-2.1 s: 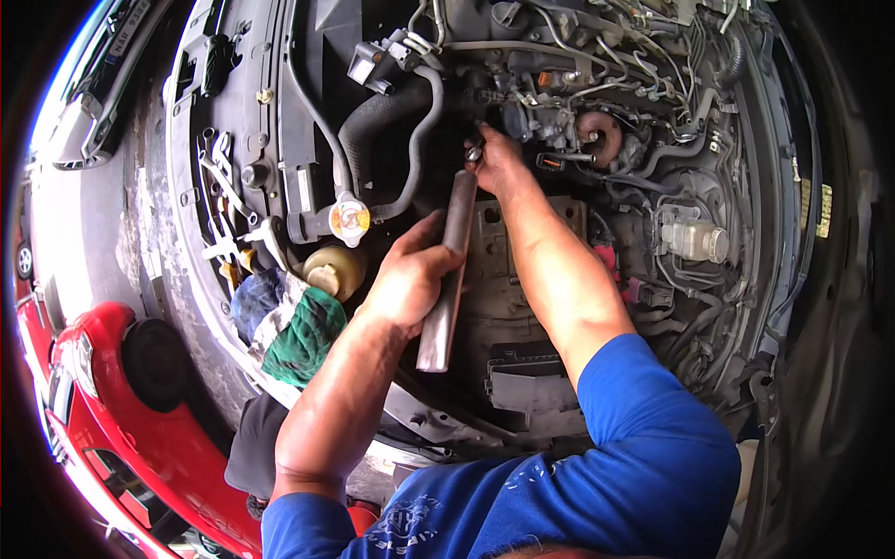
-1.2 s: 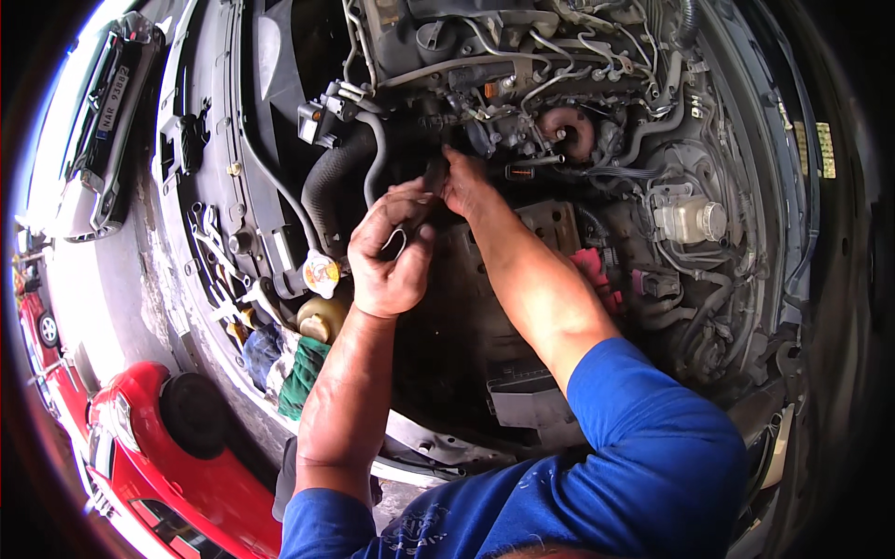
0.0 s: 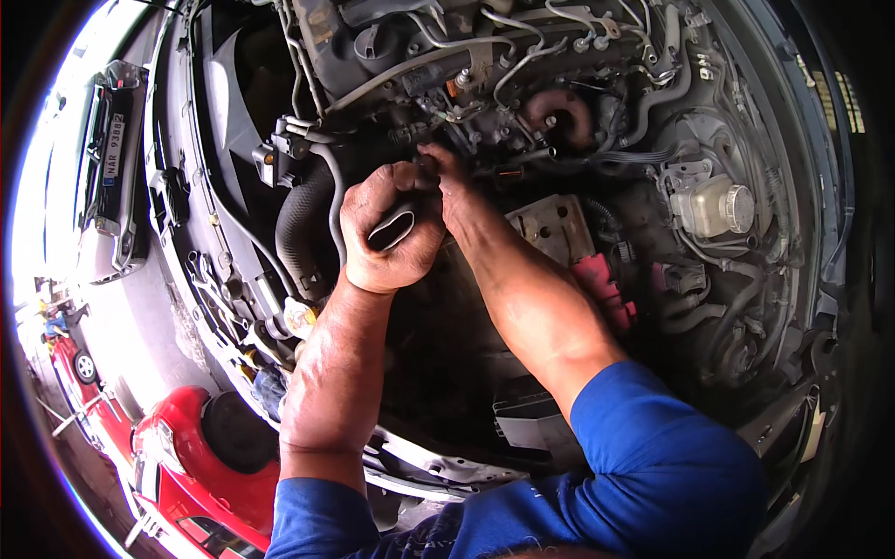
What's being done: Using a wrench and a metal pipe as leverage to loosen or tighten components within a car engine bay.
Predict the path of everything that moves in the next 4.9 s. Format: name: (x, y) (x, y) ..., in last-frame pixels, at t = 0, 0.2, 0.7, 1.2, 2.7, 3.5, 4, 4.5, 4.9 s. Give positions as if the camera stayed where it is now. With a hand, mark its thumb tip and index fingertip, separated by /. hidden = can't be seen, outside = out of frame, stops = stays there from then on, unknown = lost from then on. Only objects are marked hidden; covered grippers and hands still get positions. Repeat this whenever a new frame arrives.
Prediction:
metal pipe with flattened end: (399, 221) (490, 176) (410, 323) (391, 402) (544, 251) (536, 287) (494, 244) (435, 221) (488, 204)
silver combination wrench: hidden hidden (439, 194) (553, 173) (563, 102) (563, 122) (554, 101) stops
left hand: (431, 196)/(432, 181) (507, 180)/(504, 161) (442, 389)/(430, 379) (325, 335)/(331, 305) (566, 158)/(574, 170) (566, 321)/(504, 298) (461, 291)/(461, 291) (395, 247)/(396, 230) (446, 289)/(436, 291)
right hand: (422, 139)/(425, 160) (439, 130)/(418, 140) (438, 155)/(430, 176) (544, 185)/(535, 186) (564, 123)/(546, 117) (512, 279)/(522, 266) (494, 207)/(502, 198) (480, 192)/(445, 124) (532, 76)/(518, 80)

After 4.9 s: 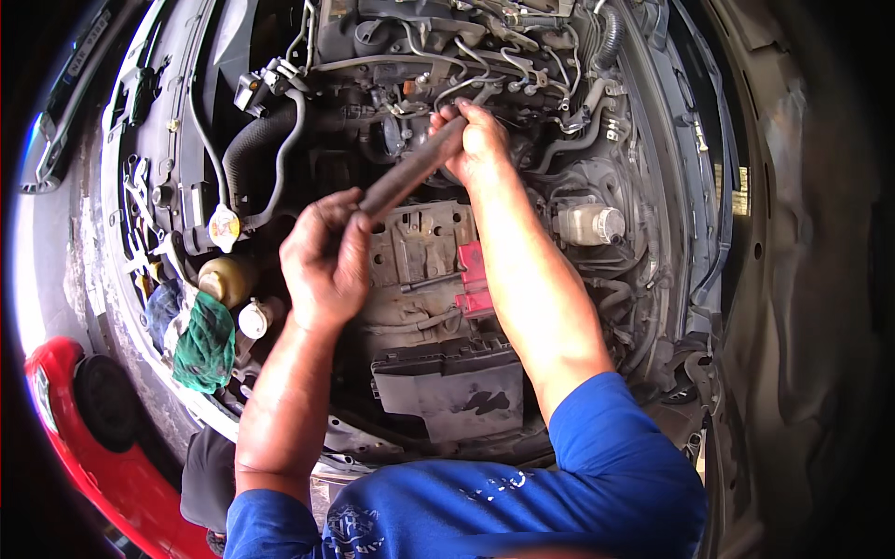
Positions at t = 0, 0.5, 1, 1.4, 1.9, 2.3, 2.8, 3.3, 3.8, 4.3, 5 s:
metal pipe with flattened end: (404, 176) (411, 197) (471, 227) (494, 218) (485, 225) (497, 245) (494, 226) (457, 214) (444, 197) (436, 257) (274, 310)
silver combination wrench: (481, 105) (481, 104) (491, 112) (497, 110) (485, 119) (502, 142) (494, 128) (463, 119) (461, 118) (506, 143) (380, 188)
left hand: (362, 217)/(353, 219) (379, 266)/(365, 239) (462, 312)/(434, 272) (494, 304)/(473, 266) (490, 287)/(456, 243) (496, 285)/(454, 202) (484, 300)/(503, 230) (438, 286)/(464, 209) (435, 271)/(438, 206) (369, 359)/(374, 305) (255, 366)/(240, 343)
right hand: (466, 99)/(454, 99) (488, 102)/(476, 103) (489, 122)/(479, 127) (495, 119)/(490, 120) (498, 167)/(471, 126) (471, 244)/(479, 230) (463, 250)/(479, 240) (422, 235)/(443, 227) (507, 155)/(528, 118) (497, 130)/(493, 130) (376, 170)/(373, 175)

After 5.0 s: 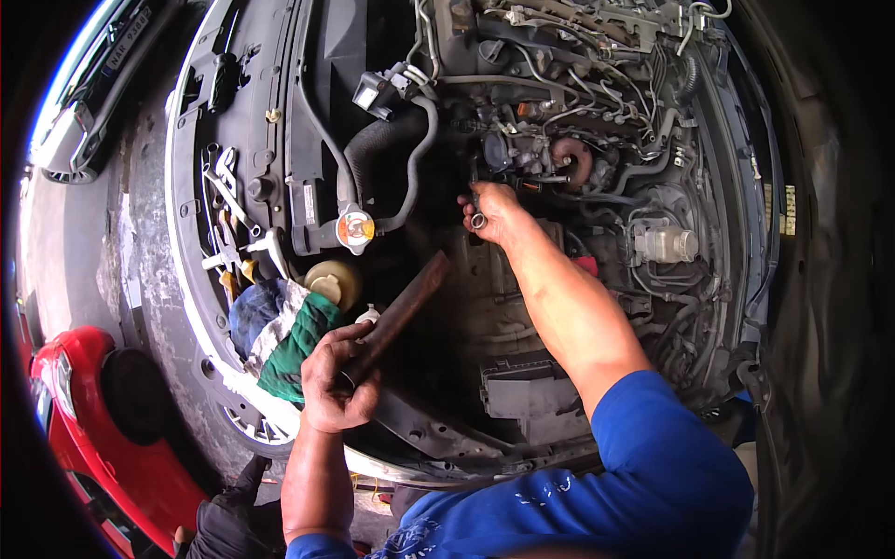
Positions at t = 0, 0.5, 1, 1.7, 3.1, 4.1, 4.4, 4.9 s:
metal pipe with flattened end: (397, 316) (398, 316) (396, 315) (400, 310) (397, 312) (439, 251) (453, 247) (433, 266)
silver combination wrench: (475, 201) (478, 182) (479, 188) (480, 178) (476, 181) (480, 159) (473, 170) (462, 202)
left hand: (370, 374)/(358, 349) (369, 374)/(359, 351) (368, 371)/(358, 348) (369, 370)/(357, 346) (369, 371)/(357, 347) (414, 335)/(417, 298) (436, 318)/(446, 280) (417, 339)/(426, 307)
right hand: (473, 183)/(469, 188) (478, 167)/(473, 170) (479, 173)/(472, 175) (479, 163)/(472, 165) (477, 164)/(469, 171) (486, 146)/(473, 151) (475, 151)/(470, 159) (466, 176)/(463, 179)

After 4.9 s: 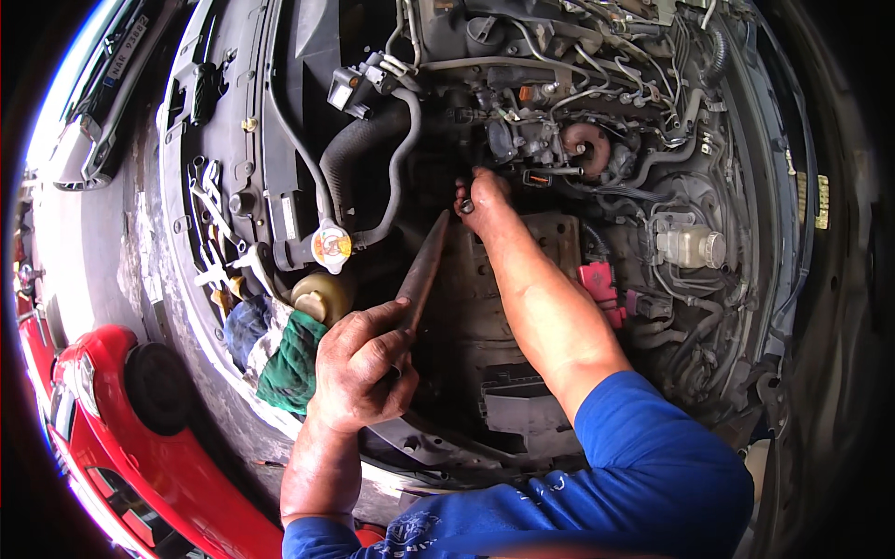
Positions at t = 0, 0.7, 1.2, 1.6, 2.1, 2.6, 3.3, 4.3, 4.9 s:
metal pipe with flattened end: (418, 284) (413, 276) (428, 257) (433, 240) (448, 217) (438, 233) (453, 227) (454, 211) (448, 203)
green, white and blue rag: (274, 351) (274, 351) (274, 351) (274, 351) (274, 351) (274, 351) (412, 304) (483, 253) (477, 236)
left hand: (403, 360)/(408, 332) (398, 362)/(409, 339) (408, 336)/(427, 319) (412, 313)/(432, 294) (445, 276)/(459, 251) (446, 312)/(444, 266) (421, 346)/(407, 331) (475, 270)/(483, 241) (473, 253)/(482, 226)
right hand: (473, 167)/(469, 171) (467, 155)/(460, 158) (465, 155)/(457, 157) (466, 153)/(458, 154) (465, 152)/(454, 154) (469, 147)/(454, 157) (469, 149)/(456, 157) (458, 148)/(449, 159) (457, 150)/(453, 157)

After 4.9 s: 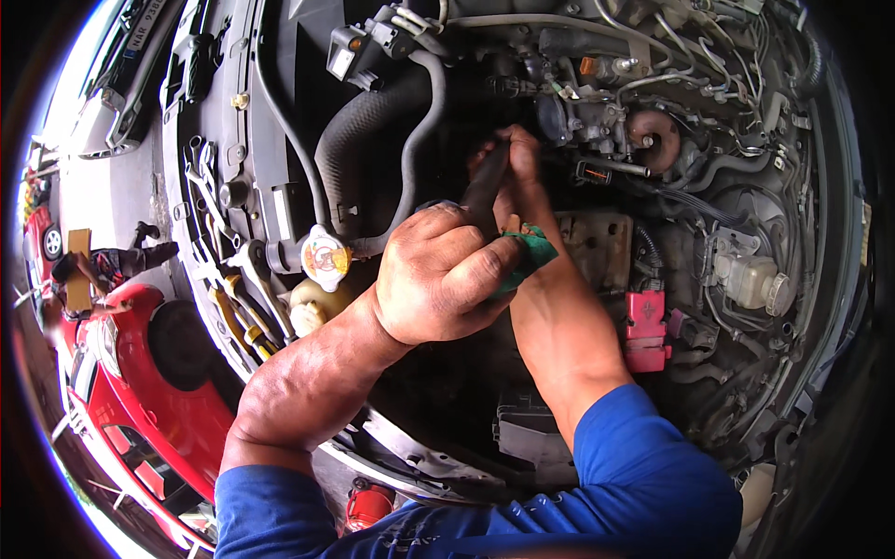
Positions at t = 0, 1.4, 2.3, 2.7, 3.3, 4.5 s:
metal pipe with flattened end: (480, 196) (572, 221) (615, 272) (653, 240) (661, 298) (635, 204)
silver combination wrench: hidden hidden (684, 151) (691, 121) hidden (707, 141)
green, white and blue rag: (509, 254) (441, 284) (606, 421) (639, 374) (664, 342) (603, 277)
left hand: (503, 272)/(516, 247) (520, 280)/(519, 233) (568, 418)/(602, 403) (637, 381)/(666, 355) (622, 336)/(661, 320) (574, 289)/(586, 259)
right hand: (497, 125)/(492, 133) (538, 139)/(520, 145) (667, 133)/(632, 145) (678, 105)/(648, 113) (642, 252)/(647, 197) (566, 219)/(589, 206)

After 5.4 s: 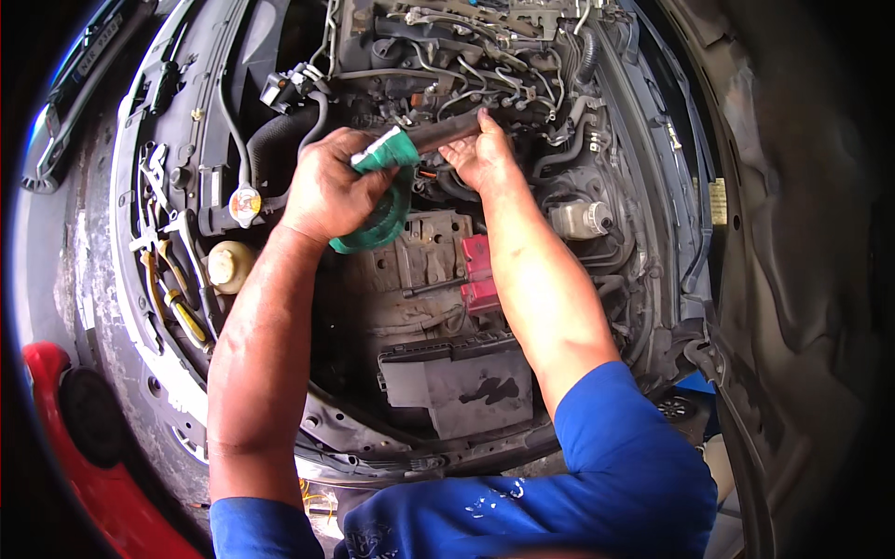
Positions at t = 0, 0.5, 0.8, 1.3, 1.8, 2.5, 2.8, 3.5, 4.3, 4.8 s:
metal pipe with flattened end: (427, 138) (443, 199) (453, 207) (470, 203) (468, 195) (469, 185) (469, 178) (448, 170) (431, 153) (411, 157)
silver combination wrench: (487, 127) (493, 138) (488, 122) (489, 114) (491, 126) (491, 129) (484, 124) (464, 113) (455, 104) hidden
green, white and blue rag: (380, 189) (417, 280) (438, 312) (471, 300) (466, 276) (448, 240) (447, 241) (424, 228) (391, 202) (373, 204)
left hand: (390, 167)/(385, 147) (426, 254)/(408, 234) (445, 293)/(414, 252) (479, 285)/(442, 239) (458, 254)/(440, 224) (438, 269)/(449, 189) (431, 268)/(454, 191) (408, 258)/(434, 177) (378, 237)/(411, 158) (381, 220)/(398, 164)
right hand: (481, 108)/(464, 116) (492, 129)/(480, 130) (478, 127)/(474, 130) (478, 118)/(481, 119) (482, 143)/(480, 119) (428, 225)/(433, 214) (425, 228)/(434, 214) (405, 219)/(415, 205) (384, 199)/(392, 191) (427, 175)/(429, 140)

